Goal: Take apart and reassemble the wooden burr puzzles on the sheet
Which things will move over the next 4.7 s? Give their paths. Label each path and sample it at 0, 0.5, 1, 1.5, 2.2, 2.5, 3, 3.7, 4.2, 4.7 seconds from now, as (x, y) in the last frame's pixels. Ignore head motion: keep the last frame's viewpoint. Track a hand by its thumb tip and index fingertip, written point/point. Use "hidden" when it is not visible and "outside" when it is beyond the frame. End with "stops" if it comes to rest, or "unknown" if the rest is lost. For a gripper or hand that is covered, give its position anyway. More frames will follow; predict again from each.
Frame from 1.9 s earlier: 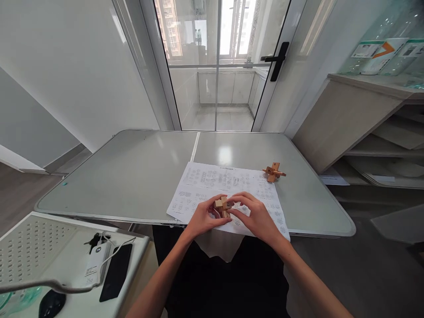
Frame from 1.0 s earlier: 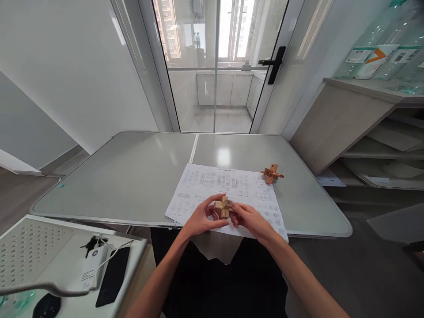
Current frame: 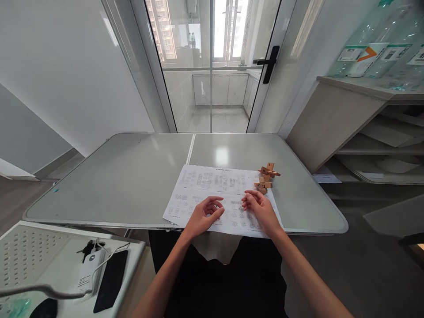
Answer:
left hand: (225, 209)/(225, 201) (204, 196)/(205, 194) (193, 191)/(194, 191) stops

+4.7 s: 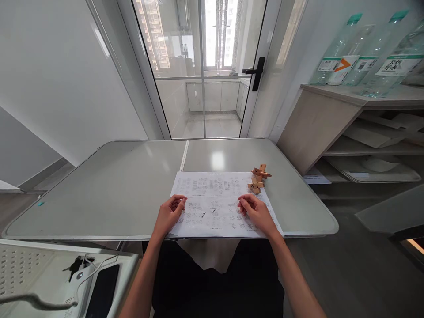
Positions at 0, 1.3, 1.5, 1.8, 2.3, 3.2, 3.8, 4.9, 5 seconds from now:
dark wooden slat puzzle: (261, 173) (261, 173) (261, 173) (261, 173) (264, 169) (220, 218) (218, 217) (208, 209) (208, 209)
left hand: (186, 200)/(187, 200) (186, 201)/(187, 201) (187, 201)/(187, 201) (186, 200)/(187, 202) (186, 201)/(187, 202) (230, 242)/(224, 203) (229, 243)/(222, 207) (204, 208)/(215, 201) (203, 208)/(214, 201)
right hand: (241, 199)/(239, 202) (245, 196)/(243, 198) (264, 182)/(262, 181) (271, 173)/(269, 172) (268, 167)/(267, 171) (232, 218)/(230, 223) (229, 213)/(226, 219) (224, 206)/(224, 207) (224, 206)/(223, 205)

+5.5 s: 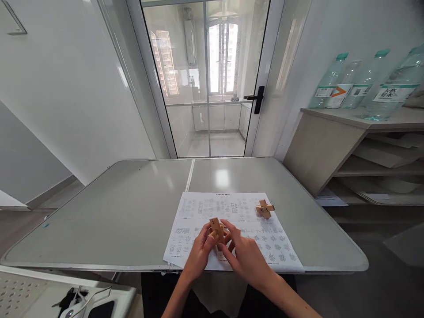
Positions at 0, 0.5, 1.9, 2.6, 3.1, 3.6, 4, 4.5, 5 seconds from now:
dark wooden slat puzzle: (217, 231) (215, 228) (224, 222) (223, 222) (226, 231) (226, 234) (226, 232) (233, 228) (199, 203)
dark slotted wooden slat: hidden hidden hidden hidden (241, 213) (230, 220) (230, 221) (214, 209) (203, 200)
left hand: (213, 234)/(220, 222) (208, 232)/(214, 218) (215, 229)/(224, 222) (217, 230)/(226, 228) (218, 230)/(223, 238) (220, 230)/(218, 238) (217, 229)/(211, 228) (237, 232)/(233, 219) (205, 203)/(200, 197)
right hand: (221, 246)/(219, 222) (217, 240)/(214, 220) (230, 229)/(224, 222) (232, 223)/(231, 227) (245, 218)/(242, 219) (240, 219)/(236, 222) stops

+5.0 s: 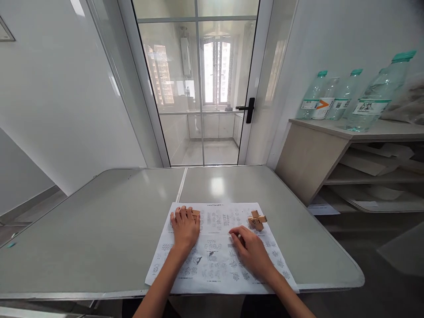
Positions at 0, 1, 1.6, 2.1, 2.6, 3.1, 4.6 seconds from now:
dark wooden slat puzzle: (191, 216) (178, 215) stops
dark slotted wooden slat: (195, 213) (182, 208) stops
left hand: (197, 216)/(193, 209) (201, 244)/(200, 252) (198, 242)/(195, 252) (198, 242)/(196, 251) (200, 242)/(198, 251) stops
right hand: (234, 234)/(230, 237) (233, 235)/(230, 241) (233, 236)/(238, 245) (240, 245)/(246, 252) (238, 242)/(246, 252) (237, 239)/(246, 249) (237, 234)/(242, 239)

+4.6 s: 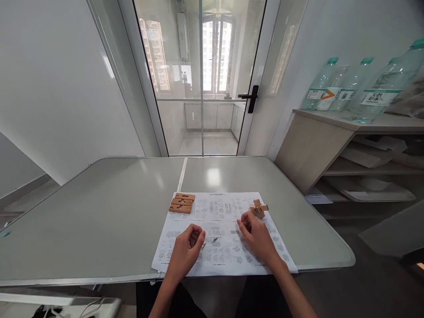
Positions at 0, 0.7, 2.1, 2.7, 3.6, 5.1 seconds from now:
light wooden burr puzzle: (258, 209) (259, 209) (237, 215) (211, 238) (205, 235) (202, 240)
left hand: (206, 231)/(204, 238) (205, 232)/(204, 239) (207, 232)/(204, 239) (215, 250)/(214, 227) (208, 238)/(209, 236) (199, 232)/(206, 244)
right hand: (239, 221)/(244, 226) (246, 214)/(247, 219) (242, 221)/(239, 221) (220, 247)/(217, 238) (215, 241)/(210, 233) (212, 239)/(206, 239)

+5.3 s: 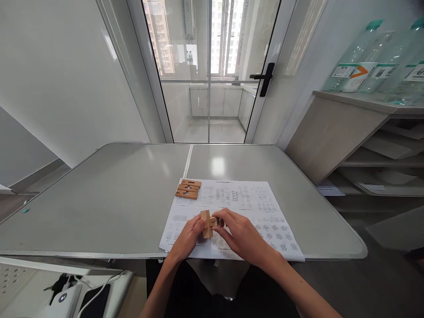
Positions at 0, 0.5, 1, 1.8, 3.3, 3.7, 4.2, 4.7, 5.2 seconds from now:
light wooden burr puzzle: (207, 224) (210, 228) (211, 222) (215, 225) (220, 225) (226, 218) (230, 217) (217, 215) (177, 207)
light notched wooden piece: hidden (213, 227) (235, 218) hidden (235, 217) (235, 217) (235, 217) (220, 214) (179, 205)
light notched wooden piece: hidden hidden hidden hidden (249, 221) (244, 217) (241, 218) (225, 213) (182, 201)
left hand: (205, 217)/(213, 225) (211, 221)/(215, 228) (219, 231)/(214, 218) (224, 242)/(218, 218) (228, 238)/(222, 215) (235, 234)/(230, 209) (242, 230)/(236, 209) (226, 224)/(219, 206) (187, 206)/(173, 200)
right hand: (214, 230)/(210, 219) (212, 242)/(207, 215) (233, 227)/(234, 208) (224, 234)/(220, 222) (259, 215)/(254, 218) (248, 207)/(244, 214) (241, 205)/(238, 207) stops

